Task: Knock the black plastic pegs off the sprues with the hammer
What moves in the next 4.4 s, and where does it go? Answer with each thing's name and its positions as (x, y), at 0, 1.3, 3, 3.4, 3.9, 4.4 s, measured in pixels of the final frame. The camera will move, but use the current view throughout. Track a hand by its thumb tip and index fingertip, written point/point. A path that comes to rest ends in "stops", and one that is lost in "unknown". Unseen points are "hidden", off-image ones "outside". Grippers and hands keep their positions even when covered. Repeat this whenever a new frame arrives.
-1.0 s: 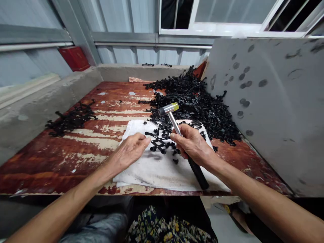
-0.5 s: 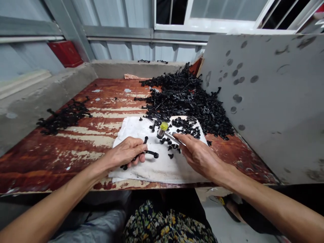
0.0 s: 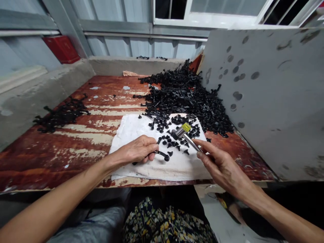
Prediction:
hammer with yellow-tipped head and black grip: (201, 153) (205, 157) (207, 152) (208, 151) (197, 151) (191, 156)
black plastic sprue: hidden hidden hidden (157, 113) (168, 139) (154, 154)
left hand: (160, 148)/(154, 154) (170, 147)/(157, 153) unknown
right hand: (200, 153)/(190, 142) (203, 156)/(194, 148) (205, 146)/(199, 137) (206, 144)/(200, 138) (186, 137)/(188, 145) (185, 153)/(180, 153)

